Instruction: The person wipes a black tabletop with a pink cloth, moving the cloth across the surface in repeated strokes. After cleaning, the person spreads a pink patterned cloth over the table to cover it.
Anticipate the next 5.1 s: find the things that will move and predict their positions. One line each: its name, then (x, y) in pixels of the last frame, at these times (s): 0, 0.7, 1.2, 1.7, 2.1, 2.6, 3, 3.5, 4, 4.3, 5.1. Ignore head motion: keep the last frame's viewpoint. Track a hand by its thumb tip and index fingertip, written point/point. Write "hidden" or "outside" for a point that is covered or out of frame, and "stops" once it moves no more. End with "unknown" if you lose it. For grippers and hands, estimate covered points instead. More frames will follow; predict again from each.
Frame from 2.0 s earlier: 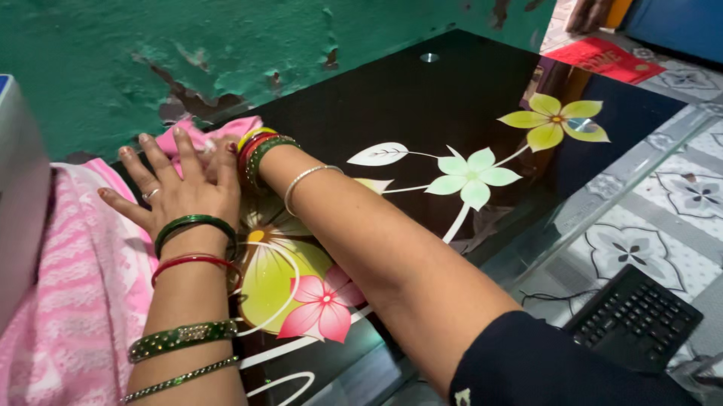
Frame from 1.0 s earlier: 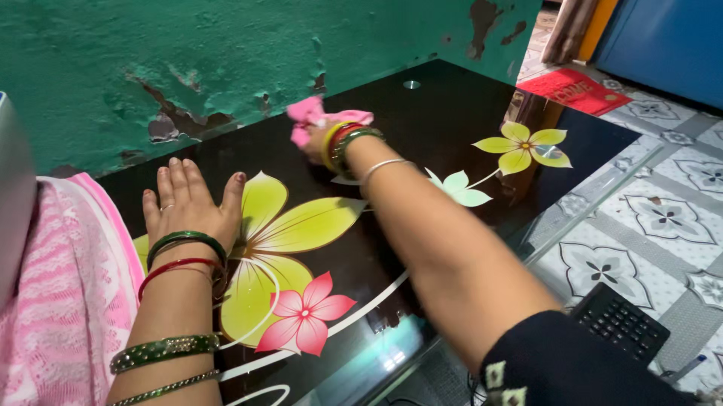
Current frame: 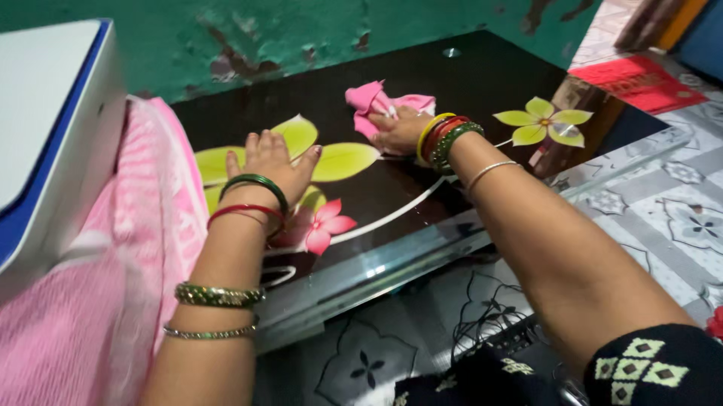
small pink wiping cloth: (382, 108) (308, 184) (347, 197) (326, 246) (313, 243) (326, 214) (401, 169) (298, 212) (487, 141) (382, 230) (391, 161)
left hand: (316, 149)/(273, 130) (313, 231)/(248, 204) (298, 262)/(238, 235) (300, 280)/(232, 244) (328, 301)/(231, 249) (329, 279)/(268, 229) (329, 255)/(268, 216) (318, 259)/(256, 226) (272, 253)/(225, 227) (220, 251)/(212, 210) (256, 207)/(225, 180)
right hand: (384, 153)/(376, 141) (316, 236)/(300, 199) (344, 248)/(341, 210) (344, 302)/(329, 272) (327, 293)/(307, 249) (319, 259)/(317, 226) (389, 195)/(388, 166) (293, 257)/(280, 218) (462, 162)/(471, 139) (378, 271)/(377, 245) (372, 204)/(375, 170)

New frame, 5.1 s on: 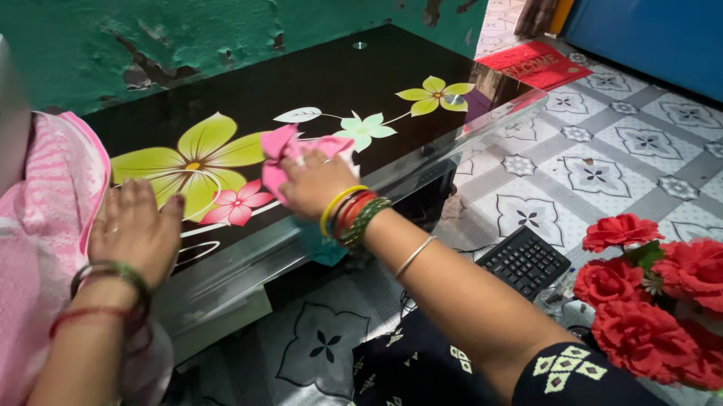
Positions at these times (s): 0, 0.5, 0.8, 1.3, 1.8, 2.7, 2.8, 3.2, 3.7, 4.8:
small pink wiping cloth: (296, 152) (258, 145) (277, 125) (214, 180) (235, 127) (330, 114) (336, 112) (209, 191) (244, 113) (209, 153)
left hand: (174, 203)/(142, 183) (139, 136)/(142, 141) (140, 150)/(134, 144) (167, 170)/(142, 129) (159, 161)/(133, 127) (182, 167)/(159, 139) (182, 163)/(157, 136) (162, 148)/(145, 130) (168, 160)/(150, 137) (174, 160)/(156, 126)
right hand: (283, 190)/(284, 162) (261, 193)/(254, 181) (262, 150)/(266, 132) (231, 222)/(205, 194) (228, 165)/(226, 150) (334, 151)/(313, 131) (327, 146)/(319, 121) (212, 238)/(185, 210) (235, 150)/(236, 141) (192, 204)/(183, 173)

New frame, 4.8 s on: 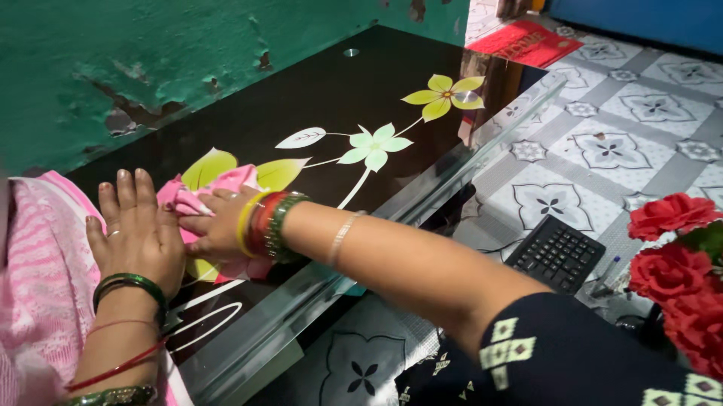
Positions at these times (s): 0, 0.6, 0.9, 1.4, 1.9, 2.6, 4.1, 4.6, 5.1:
small pink wiping cloth: (203, 194) (210, 201) (282, 166) (210, 163) (239, 221) (193, 199) (369, 145) (234, 253) (335, 217)
left hand: (165, 209)/(139, 173) (163, 219)/(137, 186) (164, 219)/(136, 188) (170, 212)/(138, 184) (159, 209)/(126, 184) (171, 206)/(127, 180) (250, 259)/(198, 238) (227, 304)/(170, 250) (224, 321)/(175, 278)
right hand: (193, 256)/(177, 219) (212, 261)/(186, 229) (314, 222)/(286, 209) (207, 216)/(192, 190) (259, 278)/(229, 237) (192, 258)/(175, 228) (351, 178)/(351, 151) (224, 322)/(212, 280) (367, 278)/(337, 229)

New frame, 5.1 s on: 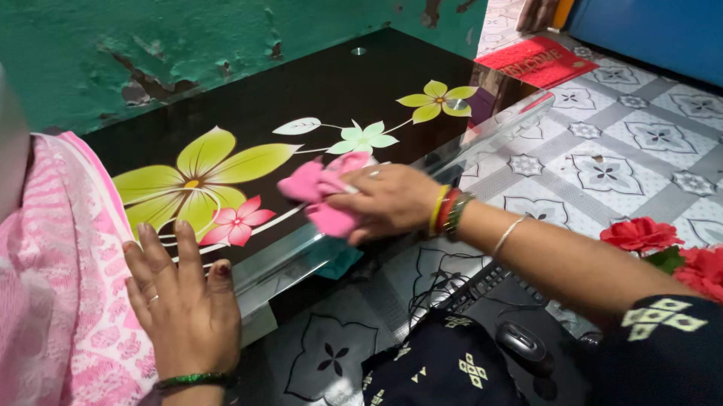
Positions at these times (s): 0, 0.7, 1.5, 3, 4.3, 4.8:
small pink wiping cloth: (328, 189) (227, 225) (338, 195) (397, 155) (397, 117) (408, 134)
left hand: (220, 262)/(183, 224) (207, 273)/(150, 230) (262, 238)/(201, 198) (353, 174)/(306, 156) (337, 179)/(293, 159) (336, 176)/(300, 154)
right hand: (351, 248)/(328, 200) (205, 320)/(171, 270) (350, 262)/(324, 203) (400, 167)/(399, 159) (394, 137)/(388, 127) (394, 166)/(395, 143)

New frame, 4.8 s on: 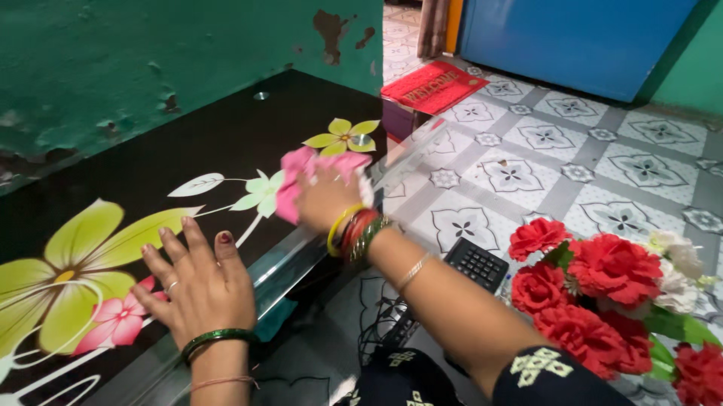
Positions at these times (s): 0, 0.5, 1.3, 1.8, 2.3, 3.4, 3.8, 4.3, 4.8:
small pink wiping cloth: (314, 175) (175, 204) (260, 123) (207, 130) (335, 92) (129, 174) (162, 164) (163, 162) (210, 126)
left hand: (225, 240)/(185, 221) (176, 215)/(132, 190) (201, 200)/(163, 182) (206, 208)/(160, 190) (204, 209)/(159, 192) (136, 217)/(105, 205) (134, 212)/(105, 201) (41, 235)/outside (15, 222)/outside
right hand: (305, 209)/(304, 186) (181, 257)/(164, 233) (257, 156)/(256, 148) (208, 167)/(182, 156) (324, 115)/(329, 93) (153, 202)/(128, 192) (158, 193)/(152, 172) (155, 187)/(150, 168) (188, 150)/(199, 123)

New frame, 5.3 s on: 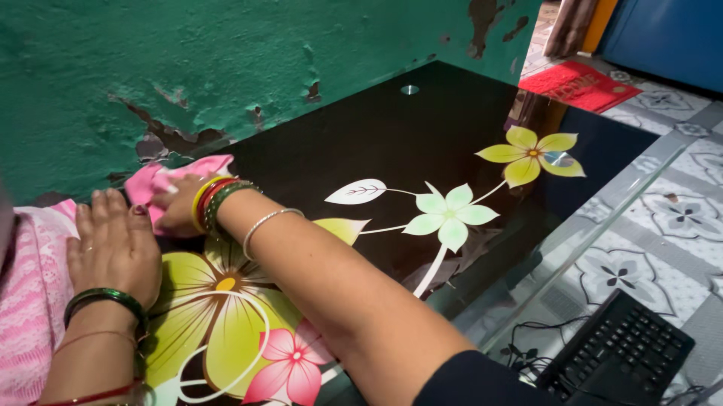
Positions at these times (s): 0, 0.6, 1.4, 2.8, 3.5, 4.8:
small pink wiping cloth: (169, 184) (259, 256) (225, 249) (383, 247) (331, 279) (329, 299)
left hand: (139, 209)/(111, 187) (160, 227)/(129, 195) (168, 230)/(123, 165) (170, 254)/(94, 186) (141, 284)/(84, 250) (158, 317)/(96, 240)
right hand: (166, 231)/(155, 209) (266, 324)/(247, 269) (218, 302)/(210, 265) (407, 306)/(376, 294) (330, 353)/(323, 295) (340, 386)/(329, 322)

